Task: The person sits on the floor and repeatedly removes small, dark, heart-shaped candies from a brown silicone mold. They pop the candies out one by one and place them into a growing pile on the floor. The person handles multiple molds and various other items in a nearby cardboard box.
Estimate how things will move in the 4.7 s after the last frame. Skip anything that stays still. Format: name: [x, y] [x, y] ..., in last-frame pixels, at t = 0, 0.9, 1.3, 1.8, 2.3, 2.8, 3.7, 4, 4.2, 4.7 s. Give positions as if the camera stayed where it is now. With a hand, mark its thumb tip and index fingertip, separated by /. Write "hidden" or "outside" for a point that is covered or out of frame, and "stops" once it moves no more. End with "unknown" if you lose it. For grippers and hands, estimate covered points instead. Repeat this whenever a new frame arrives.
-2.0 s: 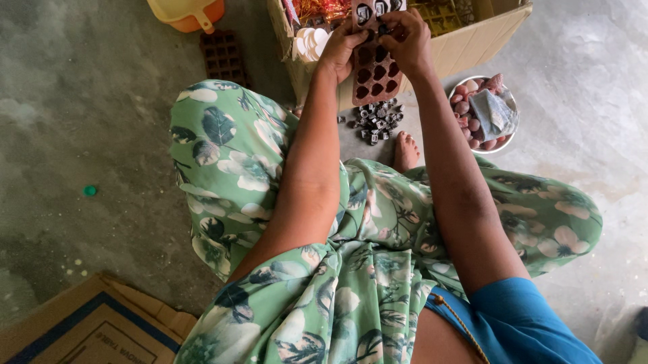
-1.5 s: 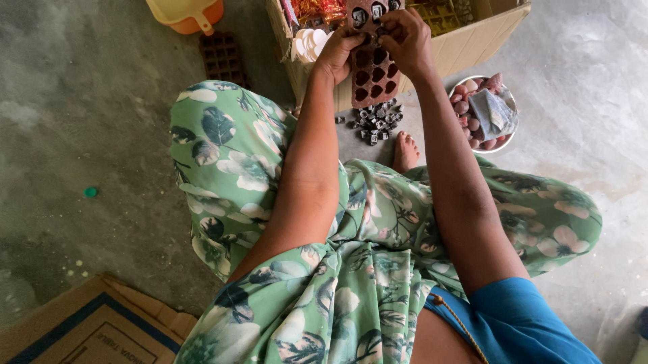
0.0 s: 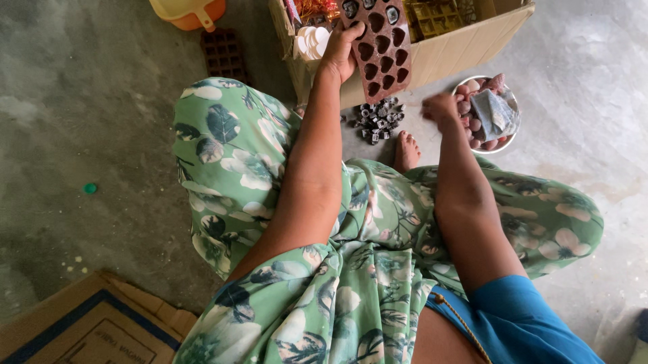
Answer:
brown heart-cavity silicone mold: [381, 47] [381, 54] [378, 57] [374, 63] [382, 61] [381, 61] [383, 64] stops
dark heart-shaped candy: [392, 14] [397, 25] [398, 11] [399, 21] [407, 23] [402, 17] [408, 26] [406, 24] [406, 31] [408, 32]
dark heart-shaped candy: [370, 3] [379, 7] [381, 10] [382, 18] [390, 18] [385, 15] [391, 23] stops
dark heart-shaped candy: [350, 8] [360, 9] [362, 11] [363, 16] [372, 16] [368, 14] [376, 21] stops
dark heart-shaped candy: hidden hidden [397, 34] [398, 42] [417, 71] [407, 113] hidden hidden hidden hidden
left hand: [362, 26]/[366, 13] [378, 34]/[375, 21] [378, 39]/[377, 30] [375, 44]/[379, 29] [383, 46]/[381, 31] [380, 43]/[364, 28] [382, 53]/[381, 31] [378, 53]/[384, 34] stops
right hand: [422, 95]/[423, 98] [415, 34]/[412, 28] [394, 52]/[403, 42] [391, 54]/[403, 55] [429, 65]/[419, 68] [404, 112]/[411, 120] [415, 27]/[414, 19] [410, 26]/[411, 20] [412, 29]/[412, 23] [412, 35]/[412, 25]

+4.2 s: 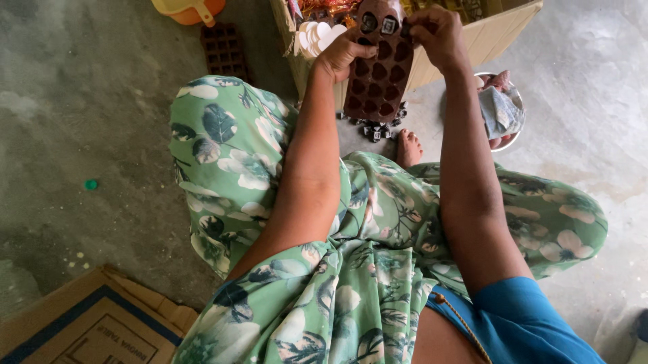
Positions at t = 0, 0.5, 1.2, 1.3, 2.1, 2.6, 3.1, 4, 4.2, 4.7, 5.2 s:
dark heart-shaped candy: [407, 27] [409, 29] [441, 17] [453, 21] [405, 106] hidden hidden hidden hidden hidden hidden
dark heart-shaped candy: [389, 25] [391, 23] [396, 18] [395, 16] [394, 15] [395, 17] [396, 17] [401, 23] [425, 46] hidden hidden
dark heart-shaped candy: [369, 22] [372, 20] [376, 15] [376, 14] [375, 14] [376, 16] [376, 16] [379, 20] [376, 14] [379, 14] [383, 14]
left hand: [376, 51]/[382, 30] [379, 50]/[382, 34] [383, 46]/[381, 19] [384, 43]/[382, 21] [384, 39]/[381, 19] [381, 35]/[378, 12] [382, 35]/[377, 9] [379, 36]/[384, 18] [379, 32]/[374, 12] [382, 35]/[367, 4] [381, 34]/[366, 5]
right hand: [413, 25]/[413, 20] [413, 32]/[413, 22] [449, 14]/[447, 20] [461, 17]/[457, 22] [412, 104]/[410, 103] [434, 72]/[422, 81] [408, 17]/[406, 11] [418, 22]/[413, 18] [434, 54]/[435, 59] [414, 93]/[406, 98] [402, 23]/[398, 14]

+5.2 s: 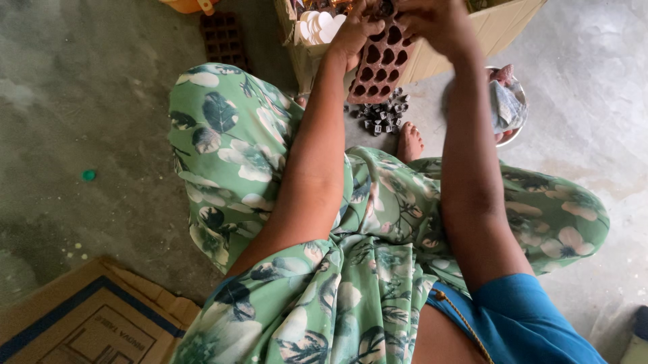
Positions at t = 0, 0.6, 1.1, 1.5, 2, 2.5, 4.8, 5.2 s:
brown heart-cavity silicone mold: [385, 51] [378, 60] [374, 67] [375, 64] [388, 52] [388, 49] [263, 21] [273, 43]
dark heart-shaped candy: [386, 8] [388, 16] [395, 20] [397, 14] [426, 33] [405, 99] hidden hidden
left hand: [384, 28]/outside [387, 34]/[381, 25] [389, 40]/[389, 30] [390, 35]/[392, 20] [382, 26]/[367, 2] [378, 22]/outside outside outside
right hand: [405, 17]/[402, 8] [384, 32]/[395, 11] [397, 28]/[400, 11] [402, 23]/[402, 14] [434, 29]/[432, 39] [409, 94]/[406, 100] [374, 39]/[383, 41] [370, 33]/[376, 35]

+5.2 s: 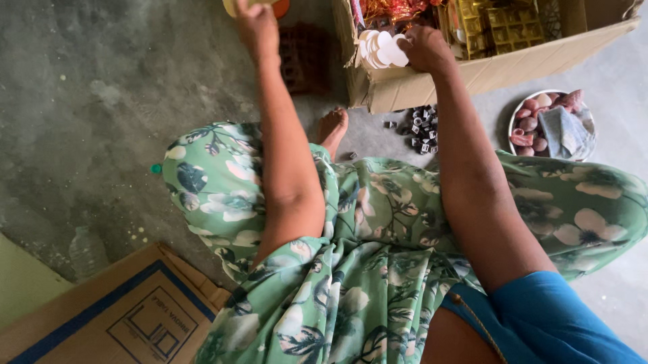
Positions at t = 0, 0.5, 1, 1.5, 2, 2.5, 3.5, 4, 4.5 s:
brown square-cavity silicone mold: hidden hidden hidden [374, 37] [377, 31] [380, 22] [377, 15] [412, 5] [442, 23]
pink patterned flat box: [357, 14] outside outside outside outside outside outside outside [343, 5]
white scalloped paper box: [383, 49] [383, 49] [383, 49] [383, 49] [383, 49] [369, 54] [366, 41] stops
left hand: [266, 10]/outside outside outside outside outside outside outside outside [414, 31]/[424, 23]
right hand: [402, 42]/[409, 43] [473, 8]/[469, 3] outside [382, 35]/[380, 33] [376, 39]/[383, 22] [388, 29]/[394, 15] [384, 29]/[394, 17] [427, 5]/outside [477, 1]/outside

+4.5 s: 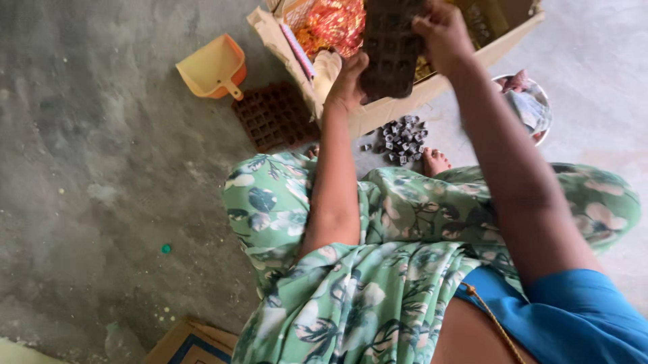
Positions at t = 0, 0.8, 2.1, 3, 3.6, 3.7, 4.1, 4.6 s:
brown square-cavity silicone mold: [391, 45] [362, 78] [376, 74] [371, 75] [368, 70] [368, 71] [373, 65] [382, 69]
left hand: [367, 58]/[375, 49] [354, 80]/[350, 68] [384, 85]/[383, 81] [366, 76]/[358, 70] [360, 73]/[356, 63] [360, 72]/[357, 61] [364, 69]/[361, 58] [368, 69]/[367, 60]
right hand: [416, 19]/[414, 16] [402, 76]/[397, 69] [380, 94]/[378, 98] [405, 102]/[408, 103] [381, 91]/[383, 78] [379, 90]/[381, 80] [396, 79]/[392, 88] [407, 96]/[404, 96]

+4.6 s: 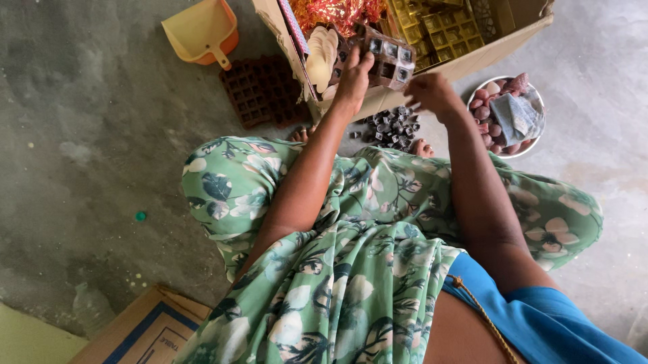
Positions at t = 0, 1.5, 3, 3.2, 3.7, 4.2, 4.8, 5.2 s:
brown square-cavity silicone mold: [385, 57] [374, 62] [394, 66] [388, 71] [369, 66] [368, 62] [377, 64] [380, 66]
small dark square candy: hidden hidden hidden hidden [387, 66] [390, 66] [412, 73] hidden
left hand: [370, 56]/[370, 45] [380, 72]/[373, 63] [381, 76]/[388, 62] [365, 69]/[382, 60] [377, 65]/[367, 53] [373, 71]/[373, 57] [386, 66]/[380, 58] [383, 72]/[379, 55]
right hand: [407, 89]/[404, 89] [395, 76]/[391, 80] [421, 60]/[428, 59] [414, 67]/[422, 63] [402, 65]/[403, 56] [381, 79]/[395, 62] [407, 82]/[411, 74] [416, 72]/[418, 70]

